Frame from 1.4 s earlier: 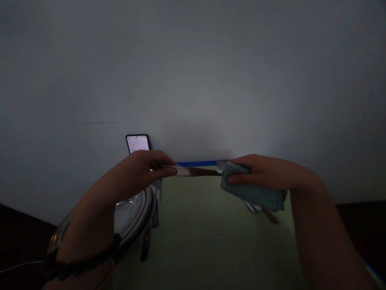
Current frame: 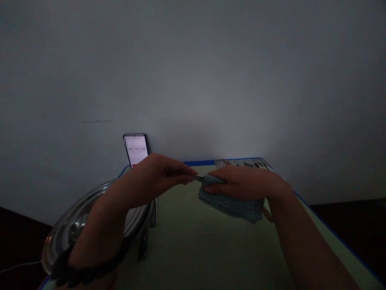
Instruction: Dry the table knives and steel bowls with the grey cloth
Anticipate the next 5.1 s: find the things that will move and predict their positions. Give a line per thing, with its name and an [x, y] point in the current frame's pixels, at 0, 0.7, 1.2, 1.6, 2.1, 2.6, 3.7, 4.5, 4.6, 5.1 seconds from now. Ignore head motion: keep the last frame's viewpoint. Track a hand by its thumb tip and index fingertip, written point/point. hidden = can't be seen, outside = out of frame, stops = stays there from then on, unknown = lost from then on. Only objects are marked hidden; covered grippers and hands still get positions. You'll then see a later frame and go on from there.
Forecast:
grey cloth: [232, 201] [233, 212] [242, 190] [243, 183] [240, 184] [242, 189] [213, 202] [234, 197] [236, 198] [217, 200]
steel table knife: [200, 178] [191, 172] [186, 168] [184, 148] [181, 149] [185, 150] [172, 168] [169, 165] [173, 166] [163, 166]
left hand: [194, 179]/[198, 180] [199, 186]/[200, 189] [160, 163]/[157, 165] [145, 132]/[151, 135] [155, 134]/[160, 131] [167, 137]/[170, 132] [124, 139]/[129, 148] [124, 141]/[121, 162] [129, 142]/[127, 162] [125, 139]/[117, 157]
right hand: [207, 193]/[210, 197] [205, 196]/[211, 198] [218, 181]/[224, 188] [221, 169]/[231, 177] [216, 167]/[227, 177] [217, 173]/[229, 182] [187, 185]/[203, 193] [206, 182]/[218, 189] [205, 182]/[216, 189] [193, 186]/[203, 194]

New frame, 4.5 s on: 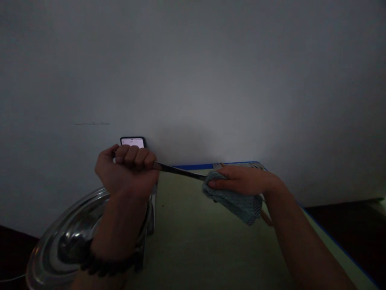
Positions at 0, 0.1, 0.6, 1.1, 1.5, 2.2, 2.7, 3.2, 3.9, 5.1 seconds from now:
grey cloth: [234, 201] [236, 202] [217, 204] [221, 212] [201, 218] [201, 218] [201, 218] [201, 218] [201, 218] [200, 198]
steel table knife: [170, 169] [174, 169] [164, 170] [180, 177] [192, 183] [229, 179] [227, 178] [227, 185] [221, 177] [229, 189]
steel table knife: [152, 213] [152, 213] [152, 213] [152, 213] [152, 213] [152, 213] [152, 213] [152, 213] [152, 213] [169, 200]
right hand: [208, 186]/[219, 193] [206, 186]/[217, 193] [194, 190]/[204, 199] [201, 201]/[209, 204] [206, 204]/[198, 195] [235, 189]/[229, 180] [232, 185]/[227, 182] [228, 188]/[229, 184] [225, 191]/[220, 185] [215, 198]/[210, 189]

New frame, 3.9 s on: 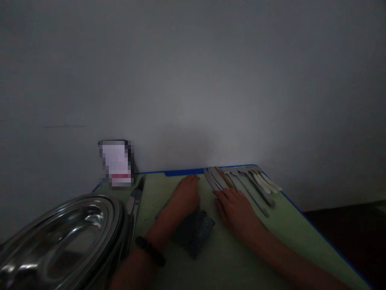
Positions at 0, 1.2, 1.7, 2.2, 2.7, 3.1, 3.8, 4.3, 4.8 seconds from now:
grey cloth: [193, 230] [190, 208] [190, 205] [199, 205] [192, 203] [205, 192] [203, 196] [202, 200] [202, 204]
steel table knife: [213, 185] [215, 201] stops
steel table knife: [136, 208] [151, 212] [170, 225] [175, 223] [169, 223] [168, 215] [183, 213] [190, 219] [186, 231]
left hand: [194, 192]/[201, 179] [170, 252]/[171, 225] [172, 251]/[172, 226] [150, 253]/[168, 224] [152, 248]/[165, 235] [161, 231]/[164, 228] [171, 234]/[179, 217] [179, 239]/[184, 245] [183, 246]/[183, 262]
right hand: [217, 201]/[212, 194] [205, 210]/[201, 199] [207, 215]/[200, 207] [212, 204]/[212, 201] [203, 215]/[207, 189] [212, 204]/[213, 197] [216, 210]/[196, 208] unknown

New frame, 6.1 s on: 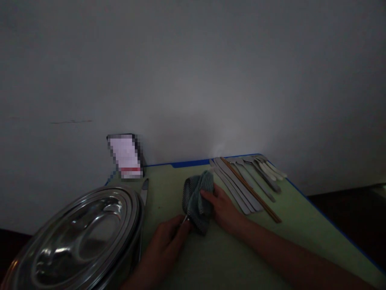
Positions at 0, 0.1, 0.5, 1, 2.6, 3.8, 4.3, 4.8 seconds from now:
grey cloth: [198, 201] [199, 201] [211, 192] [205, 197] [202, 204] [201, 201] stops
steel table knife: [186, 217] [187, 219] [198, 220] [193, 219] [190, 226] [190, 221] [189, 225] [192, 202]
left hand: [192, 220]/[197, 234] [192, 221]/[195, 235] [193, 238]/[195, 243] [193, 233]/[193, 246] [194, 235]/[194, 249] [192, 229]/[193, 245] [194, 231]/[195, 242] [188, 223]/[192, 235]
right hand: [201, 191]/[198, 184] [200, 190]/[198, 185] [218, 175]/[214, 176] [208, 182]/[204, 181] [208, 190]/[201, 188] [204, 191]/[203, 187] [205, 188]/[201, 187] [210, 189]/[205, 186]

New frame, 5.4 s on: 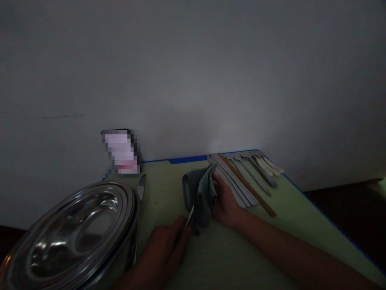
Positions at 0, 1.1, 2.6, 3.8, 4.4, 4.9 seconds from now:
grey cloth: [200, 195] [208, 195] [200, 196] [202, 196] [209, 198] [214, 199]
steel table knife: [191, 214] [198, 218] [199, 224] [201, 227] [206, 231] [208, 233]
left hand: [190, 228]/[193, 238] [190, 235]/[190, 214] [191, 262]/[202, 267] [201, 282]/[206, 276] outside outside
right hand: [209, 174]/[201, 180] [206, 176]/[204, 182] [203, 176]/[196, 181] [200, 183]/[199, 184] [207, 175]/[200, 186] [215, 173]/[207, 185]

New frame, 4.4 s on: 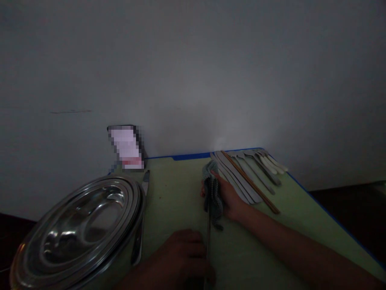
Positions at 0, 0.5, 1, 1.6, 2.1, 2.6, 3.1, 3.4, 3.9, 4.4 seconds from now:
grey cloth: [212, 193] [217, 195] [216, 196] [212, 195] [213, 193] [207, 193] [202, 193] [206, 191] [208, 192] [206, 201]
steel table knife: [209, 226] [211, 227] [209, 227] [207, 223] [207, 223] [200, 218] [200, 214] [203, 220] [203, 215] [203, 196]
left hand: outside/[212, 289] outside/[211, 285] outside/[209, 281] outside/[208, 283] [201, 287]/[206, 281] [194, 262]/[203, 266] [199, 246]/[204, 250] [189, 276]/[200, 278] [193, 262]/[201, 262] [191, 218]/[184, 221]
right hand: [210, 171]/[203, 182] [218, 169]/[211, 180] [215, 175]/[202, 179] [211, 174]/[202, 175] [212, 167]/[206, 179] unknown

